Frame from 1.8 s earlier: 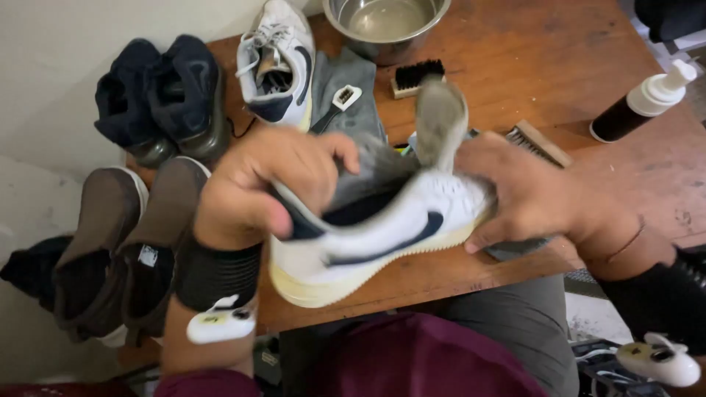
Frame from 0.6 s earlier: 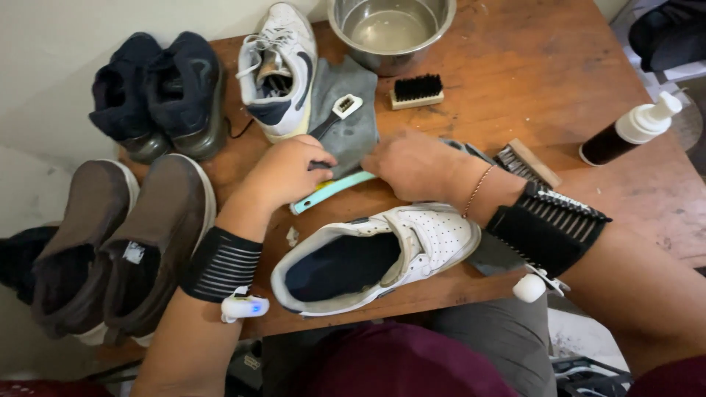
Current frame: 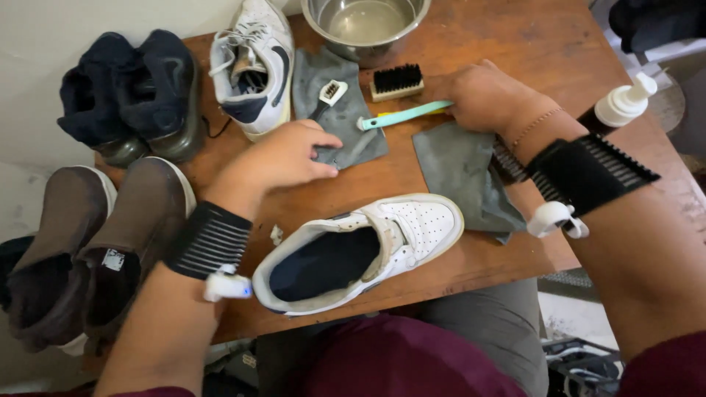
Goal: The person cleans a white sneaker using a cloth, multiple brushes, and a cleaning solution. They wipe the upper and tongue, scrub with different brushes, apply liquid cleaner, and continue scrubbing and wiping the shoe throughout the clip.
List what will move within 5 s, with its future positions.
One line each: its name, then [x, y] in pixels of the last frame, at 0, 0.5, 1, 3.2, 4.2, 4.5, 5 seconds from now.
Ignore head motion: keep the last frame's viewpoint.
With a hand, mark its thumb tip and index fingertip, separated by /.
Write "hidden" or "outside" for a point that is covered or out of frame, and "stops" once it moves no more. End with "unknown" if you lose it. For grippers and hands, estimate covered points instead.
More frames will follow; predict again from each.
white laceless sneaker: [359, 253] [375, 248] [354, 258] [363, 244] [362, 245] [359, 243] [359, 253]
gray microfiber cloth: [466, 171] [458, 153] stops
black foam cleaner bottle with white pump: [616, 110] [616, 110] [616, 110] [549, 138] [358, 236] [372, 204] [612, 101]
left hand: [335, 171]/[341, 144] [412, 268]/[336, 276] [351, 240]/[373, 238] [348, 256]/[382, 220] [347, 281]/[387, 235] [346, 265]/[376, 224] [348, 243]/[368, 212]
right hand: [454, 107]/[415, 100] [427, 185]/[422, 176] [412, 268]/[393, 215] [531, 186]/[510, 169] [394, 260]/[357, 235] [428, 236]/[428, 153] [595, 107]/[639, 68]

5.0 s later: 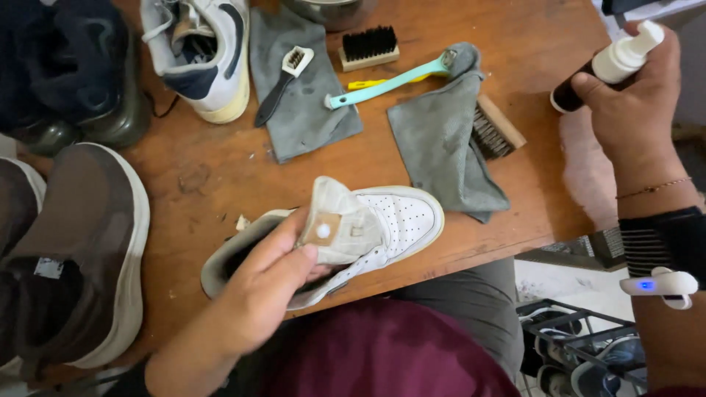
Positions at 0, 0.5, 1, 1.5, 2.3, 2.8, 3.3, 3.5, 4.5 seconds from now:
white laceless sneaker: [331, 243] [328, 239] [316, 246] [314, 249] [310, 250] [308, 253] [310, 255] [304, 257] [312, 257]
black foam cleaner bottle with white pump: [604, 68] [532, 98] [532, 98] [532, 98] [532, 98] [532, 98] [532, 98] [532, 98] hidden
wooden brush with brown bristles: [496, 127] [496, 127] [528, 107] [343, 237] [329, 227] [316, 252] [317, 265] [309, 263] [315, 252]
left hand: [312, 241]/[335, 202] [312, 239]/[335, 218] [312, 250]/[316, 272] [308, 243]/[308, 270] [308, 247]/[312, 271] [306, 252]/[325, 259] [311, 254]/[314, 273] [306, 258]/[327, 256] [307, 259]/[326, 263]
right hand: [577, 75]/[626, 30] [519, 129]/[526, 94] [544, 113]/[562, 110] [393, 259]/[368, 203] [356, 212]/[320, 207] [348, 244]/[325, 243] [377, 259]/[320, 247] [346, 249]/[315, 239] [346, 246]/[315, 251]

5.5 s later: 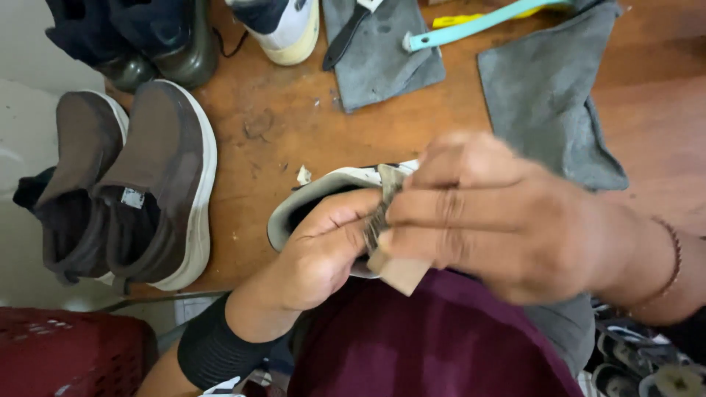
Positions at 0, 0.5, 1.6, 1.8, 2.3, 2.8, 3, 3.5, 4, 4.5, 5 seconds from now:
white laceless sneaker: [381, 215] [381, 220] [382, 214] [381, 215] [378, 217] [416, 211] [418, 213] [393, 211] [391, 211] [414, 217] [421, 209]
wooden brush with brown bristles: [397, 251] [404, 213] [405, 249] [407, 245] [405, 256] [546, 62] [525, 99] [420, 211] [416, 209] [655, 21] [641, 59]
left hand: [379, 218]/[384, 236] [375, 223]/[390, 233] [372, 223]/[399, 220] [375, 226]/[391, 239] [378, 226]/[387, 241] [388, 225]/[408, 208] [389, 229]/[413, 206] [385, 218]/[418, 207] [383, 220]/[411, 206] [405, 218]/[407, 226] [378, 210]/[422, 187]
right hand: [449, 204]/[405, 260] [448, 178]/[403, 198] [457, 203]/[419, 257] [453, 215]/[404, 220] [442, 226]/[414, 272] [550, 97]/[522, 64] [543, 123]/[569, 18] [431, 250]/[415, 259] [448, 250]/[412, 225] [674, 9]/outside [659, 22]/[655, 14]

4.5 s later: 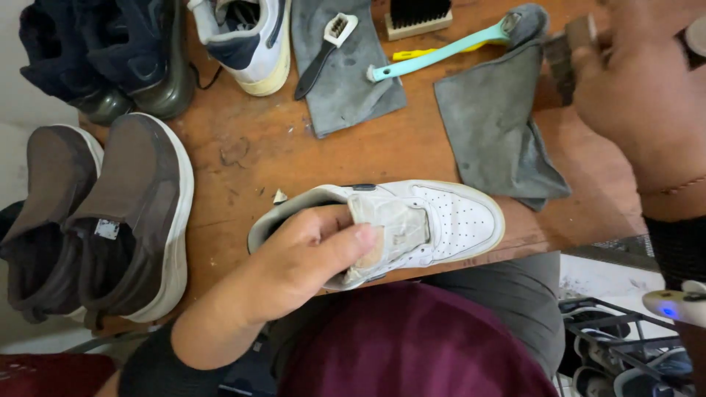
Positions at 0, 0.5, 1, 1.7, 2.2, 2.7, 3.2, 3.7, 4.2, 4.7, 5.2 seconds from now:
white laceless sneaker: [381, 232] [388, 224] [366, 213] [368, 217] [374, 219] [348, 88] [359, 108] [368, 118] [373, 120] [382, 113] [381, 111]
wooden brush with brown bristles: [571, 57] [566, 88] [562, 77] [579, 92] stops
black-handled brush with white head: [328, 50] [328, 50] [328, 50] [331, 39] [341, 3] [478, 60] [410, 124] [410, 124] [467, 75] [355, 185] [352, 178]
left hand: [373, 232]/[375, 240] [348, 226]/[388, 204] [335, 241]/[371, 200] [361, 251]/[391, 196] [352, 235]/[387, 209] [290, 159]/[336, 79] [302, 201]/[350, 114] [306, 207]/[355, 113] [312, 211]/[359, 122] [338, 232]/[378, 143] [340, 234]/[382, 165]
right hand: [588, 47]/[594, 7] [580, 57]/[578, 49] [565, 64]/[576, 62] [321, 82]/[316, 84] outside/[401, 2] [494, 96]/[500, 53] [440, 128]/[425, 117] [442, 144]/[401, 102] [473, 109]/[476, 48] [390, 162]/[390, 177] [402, 159]/[385, 176]

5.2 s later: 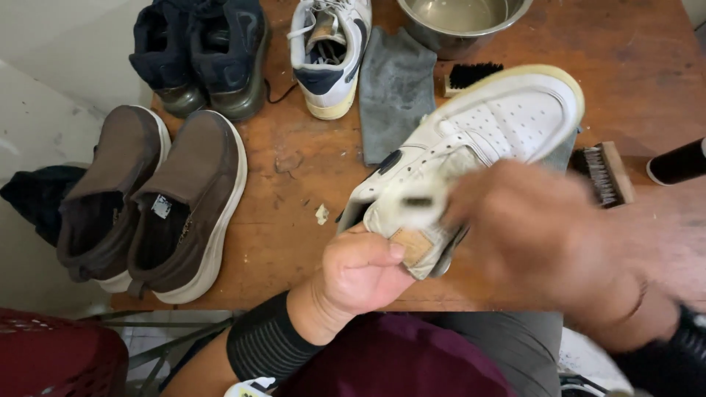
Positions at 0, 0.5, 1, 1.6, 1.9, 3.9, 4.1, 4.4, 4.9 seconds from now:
white laceless sneaker: [458, 154] [461, 157] [460, 157] [462, 160] [460, 156] [442, 142] [451, 147] stops
black-handled brush with white head: [432, 203] [432, 205] [484, 210] [472, 202] [439, 213] [426, 239] [444, 207] [448, 188] [450, 193]
left hand: [402, 249]/[446, 199] [415, 255]/[448, 212] [394, 229]/[441, 193] [398, 234]/[448, 176] [406, 234]/[446, 174] [369, 228]/[421, 155] [368, 226]/[420, 160] [373, 232]/[423, 170] [378, 233]/[422, 170]
right hand: [479, 195]/[458, 207] [485, 188]/[463, 213] [507, 204]/[499, 199] [486, 215]/[485, 194] [486, 207]/[470, 211] [490, 253]/[478, 233] [477, 209]/[462, 205] [491, 181]/[480, 175] [485, 209]/[476, 184]

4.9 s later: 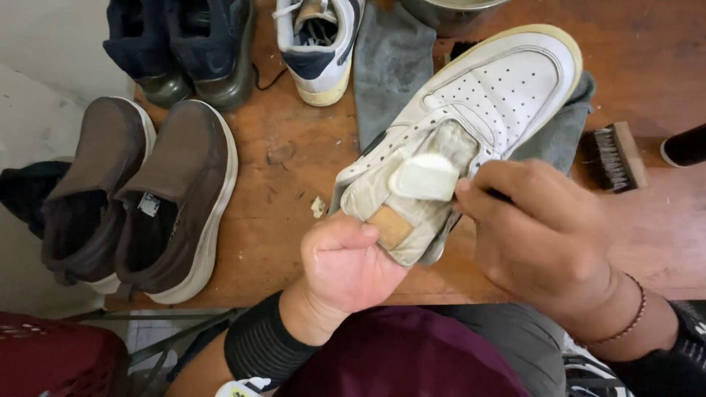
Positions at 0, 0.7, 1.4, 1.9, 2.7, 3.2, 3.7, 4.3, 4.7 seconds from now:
white laceless sneaker: [455, 138] [427, 126] [423, 224] [434, 228] [434, 224] [434, 229] [439, 233] [419, 230] [410, 229]
black foam cleaner bottle with white pump: [686, 147] [686, 147] [686, 147] [686, 147] [686, 147] outside [682, 175] [490, 219] [473, 222]
black-handled brush with white head: [450, 183] [550, 154] [549, 182] stops
wooden brush with black bristles: [461, 51] [461, 51] [461, 51] [470, 62] [552, 147] [535, 143] stops
left hand: [373, 229]/[420, 158] [330, 198]/[382, 137] [401, 209]/[415, 214] [422, 209]/[439, 214] [435, 196]/[446, 212] [420, 214]/[433, 218] [423, 236]/[442, 229] [412, 207]/[401, 241] [412, 206]/[386, 239]
right hand: [488, 201]/[478, 174] [572, 174]/[566, 179] [578, 145]/[578, 137] [485, 81]/[480, 44] [563, 161]/[581, 133] [682, 152]/[690, 162] [663, 199]/[629, 190] [474, 242]/[475, 177] [456, 237]/[445, 188]

